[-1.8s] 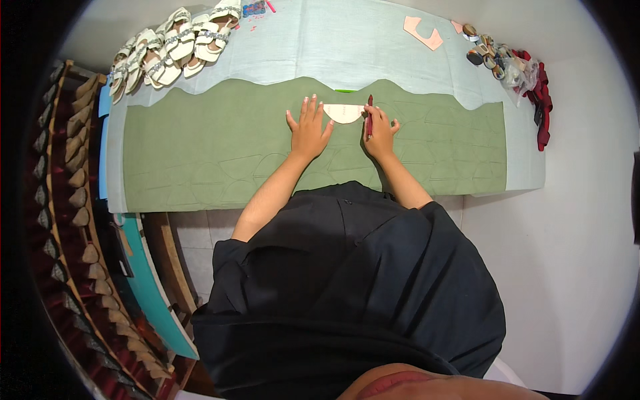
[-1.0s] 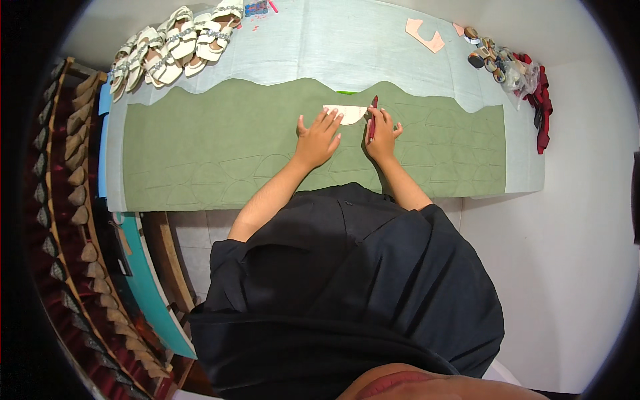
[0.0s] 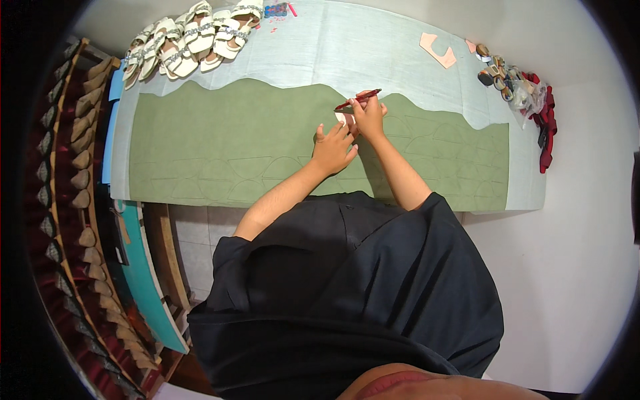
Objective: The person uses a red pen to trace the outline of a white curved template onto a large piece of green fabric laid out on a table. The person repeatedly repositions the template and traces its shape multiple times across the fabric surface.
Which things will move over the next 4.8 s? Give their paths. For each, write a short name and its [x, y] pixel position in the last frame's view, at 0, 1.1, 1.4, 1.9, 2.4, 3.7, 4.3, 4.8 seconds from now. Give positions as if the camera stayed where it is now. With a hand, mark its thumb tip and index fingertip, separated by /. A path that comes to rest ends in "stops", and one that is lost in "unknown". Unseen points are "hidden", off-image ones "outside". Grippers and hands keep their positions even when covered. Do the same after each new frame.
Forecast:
red pen: [358, 99] [380, 106] [398, 113] [399, 116] [334, 146] [385, 128] [396, 110] [399, 107]
left hand: [354, 147]/[352, 136] [351, 144]/[357, 131] [349, 142]/[357, 129] [342, 128]/[353, 113] [336, 121]/[348, 69] [340, 125]/[355, 73] [341, 127]/[353, 76] [341, 127]/[352, 80]
right hand: [351, 100]/[358, 95] [374, 106]/[382, 102] [391, 111]/[399, 109] [387, 114]/[397, 111] [329, 146]/[329, 139] [378, 127]/[378, 127] [389, 110]/[390, 111] [391, 105]/[393, 106]

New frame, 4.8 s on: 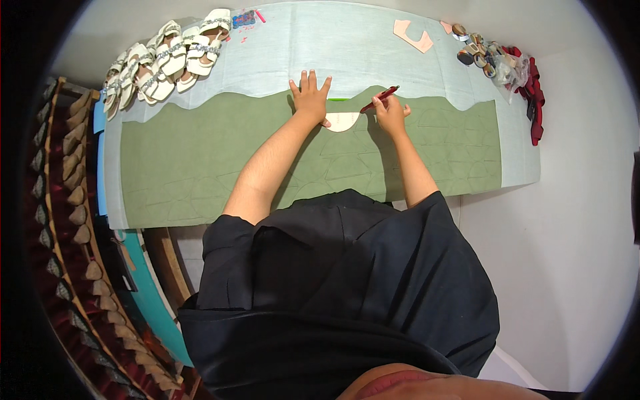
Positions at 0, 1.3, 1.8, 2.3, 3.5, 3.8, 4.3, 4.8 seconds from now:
white semicircular paper template: [341, 120] [300, 134] [306, 142] stops
red pen: [380, 98] [363, 114] [363, 115] [360, 117] [336, 130] [335, 136] [333, 137] [335, 131]
left hand: [325, 127]/[329, 78] [290, 137]/[286, 135] [300, 142]/[290, 139] [309, 155]/[298, 138] [302, 150]/[302, 136] unknown
right hand: [372, 98]/[375, 99] [356, 119]/[360, 109] [356, 120]/[361, 110] [354, 122]/[356, 111] [331, 136]/[330, 127] [332, 142]/[329, 133] [329, 141]/[329, 134] unknown

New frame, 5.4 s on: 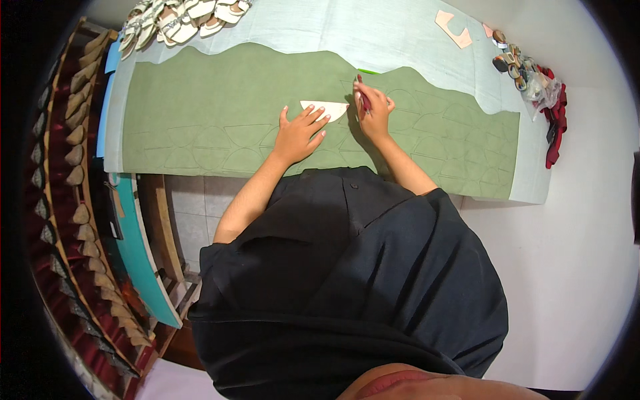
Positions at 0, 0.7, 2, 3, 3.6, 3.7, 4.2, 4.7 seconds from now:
red pen: [363, 96] [327, 84] [368, 97] [318, 125] [312, 124] [311, 123] [332, 128] [370, 107]
right hand: [352, 97]/[355, 86] [321, 85]/[322, 87] [361, 96]/[363, 97] [314, 126]/[310, 120] [307, 122]/[306, 116] [306, 121]/[306, 116] [325, 129]/[324, 125] [362, 110]/[362, 109]

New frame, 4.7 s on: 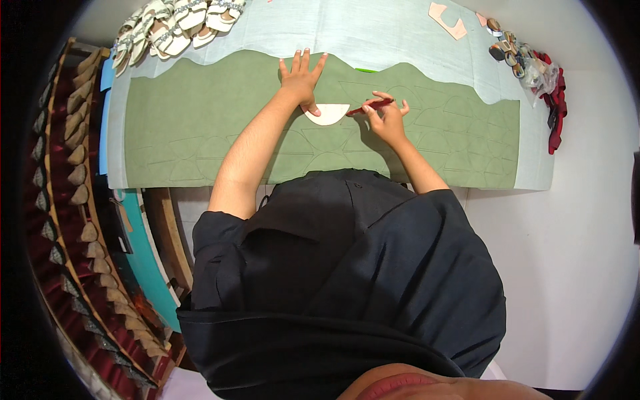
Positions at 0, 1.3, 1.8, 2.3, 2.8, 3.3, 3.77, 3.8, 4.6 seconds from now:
white semicircular paper template: [328, 113] [319, 92] [323, 86] [323, 92] stops
red pen: [370, 106] [379, 93] [379, 94] [378, 94] [378, 95] [378, 95] [378, 95] [378, 94] [364, 90]
left hand: [312, 115]/[325, 54] [309, 99]/[309, 90] [319, 98]/[310, 75] [318, 105]/[312, 82] [322, 106]/[315, 84] [323, 106]/[316, 85] [317, 97]/[311, 80] [315, 97]/[310, 81] [312, 100]/[311, 89]
right hand: [363, 109]/[362, 108] [377, 100]/[375, 90] [377, 101]/[376, 91] [376, 101]/[375, 91] [376, 101]/[375, 92] [376, 101]/[375, 92] [373, 101]/[375, 91] [371, 100]/[374, 90] [349, 100]/[362, 87]

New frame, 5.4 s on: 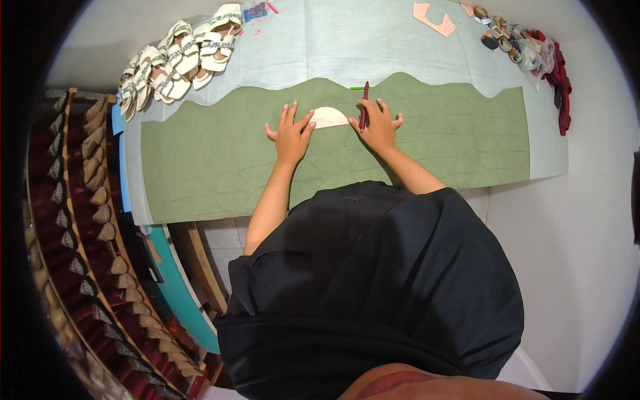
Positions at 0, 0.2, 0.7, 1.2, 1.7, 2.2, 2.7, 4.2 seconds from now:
red pen: [364, 106] [364, 106] [365, 106] [346, 103] [312, 105] [310, 107] [327, 89] [368, 118]
left hand: [314, 124]/[313, 114] [314, 124]/[313, 114] [319, 137]/[321, 121] [349, 142]/[334, 120] [348, 143]/[335, 124] [347, 143]/[335, 125] [344, 144]/[335, 123] [320, 121]/[327, 85]
right hand: [351, 121]/[360, 104] [351, 120]/[361, 104] [352, 120]/[361, 103] [342, 111]/[340, 101] [309, 108]/[311, 106] [307, 109]/[311, 107] [324, 91]/[326, 90] [360, 123]/[360, 121]

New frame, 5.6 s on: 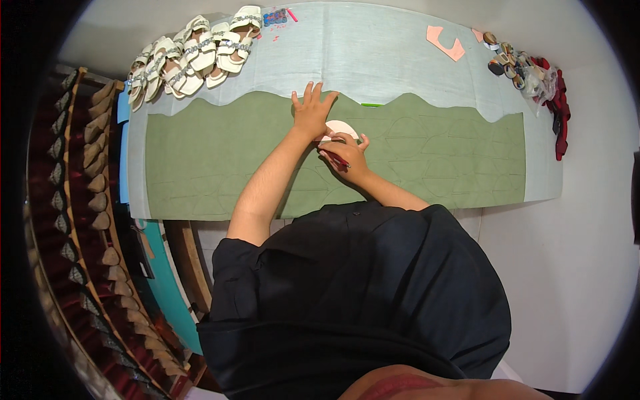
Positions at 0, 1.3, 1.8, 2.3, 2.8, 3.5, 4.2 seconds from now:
white semicircular paper template: [339, 130] [341, 130] [306, 113] [302, 141] [298, 148] [302, 153] [303, 154]
red pen: [333, 157] [379, 138] [379, 135] [380, 135] [334, 140] [341, 148] [339, 148]
left hand: [329, 134]/[336, 93] [337, 139]/[335, 121] [298, 121]/[298, 117] [300, 159]/[299, 139] [292, 158]/[292, 149] [303, 164]/[295, 145] [304, 165]/[294, 140]
right hand: [323, 154]/[321, 149] [373, 135]/[374, 127] [374, 132]/[376, 123] [376, 130]/[379, 122] [328, 134]/[330, 125] [338, 144]/[340, 135] [332, 147]/[337, 136]

